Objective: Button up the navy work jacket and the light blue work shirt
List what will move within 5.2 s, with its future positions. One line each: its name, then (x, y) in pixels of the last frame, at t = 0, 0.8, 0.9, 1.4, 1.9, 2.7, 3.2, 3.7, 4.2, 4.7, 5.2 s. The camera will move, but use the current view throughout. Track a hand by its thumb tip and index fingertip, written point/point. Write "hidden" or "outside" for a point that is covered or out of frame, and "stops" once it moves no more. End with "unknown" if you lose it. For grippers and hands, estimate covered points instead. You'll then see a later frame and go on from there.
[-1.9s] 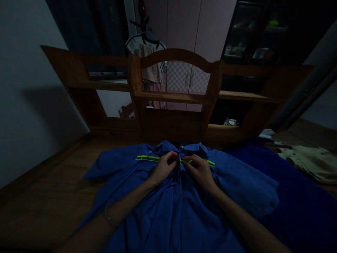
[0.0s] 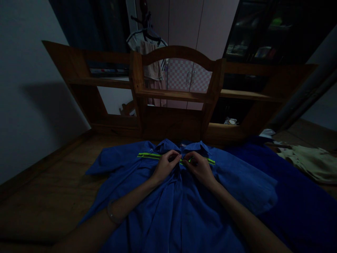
left hand: (181, 156)/(181, 157) (180, 158)/(178, 158) (180, 158)/(178, 157) (177, 157)/(181, 155) (178, 162)/(181, 159) (181, 160)/(182, 158) stops

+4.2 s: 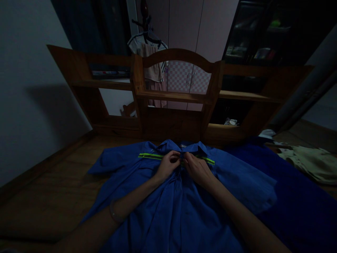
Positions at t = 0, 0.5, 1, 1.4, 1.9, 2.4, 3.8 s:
left hand: (182, 160)/(181, 156) (182, 162)/(183, 156) (183, 159)/(183, 156) (184, 160)/(183, 156) (183, 162)/(184, 156) (182, 159)/(182, 157) (175, 164)/(178, 153)
right hand: (186, 161)/(185, 161) (187, 162)/(185, 162) (187, 157)/(188, 162) (187, 157)/(187, 162) (187, 157)/(187, 162) (188, 157)/(189, 163) (187, 173)/(183, 172)

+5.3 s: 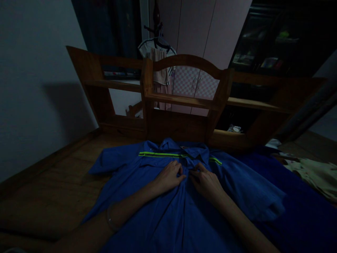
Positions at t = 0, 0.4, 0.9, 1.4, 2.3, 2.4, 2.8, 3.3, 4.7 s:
left hand: (186, 177)/(182, 174) (181, 174)/(181, 174) (186, 174)/(184, 171) (186, 169)/(184, 166) (186, 164)/(184, 165) (188, 166)/(183, 165) (186, 169)/(182, 167) (186, 168)/(181, 165) (184, 173)/(183, 166)
right hand: (192, 176)/(190, 175) (191, 170)/(188, 166) (189, 170)/(186, 169) (190, 169)/(188, 167) (187, 171)/(188, 171) (186, 172)/(188, 172) (185, 174)/(187, 172) (185, 174)/(186, 172) (186, 171)/(187, 172)

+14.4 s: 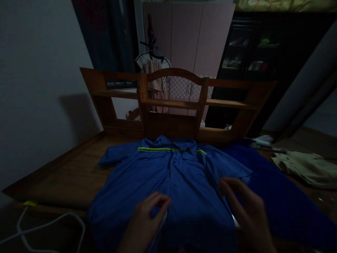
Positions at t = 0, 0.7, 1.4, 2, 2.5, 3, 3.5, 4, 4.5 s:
left hand: (168, 203)/(172, 207) (165, 177)/(170, 176) (168, 194)/(166, 186) (177, 190)/(176, 185) (113, 194)/(109, 192) (106, 171)/(104, 167) (156, 194)/(165, 189) (167, 196)/(168, 193) (167, 185)/(169, 186)
right hand: (227, 189)/(224, 183) (179, 191)/(170, 186) (186, 182)/(183, 177) (188, 183)/(184, 178) (189, 182)/(186, 176) (187, 183)/(184, 177) (186, 184)/(182, 178) (183, 185)/(178, 182) (176, 191)/(173, 187)

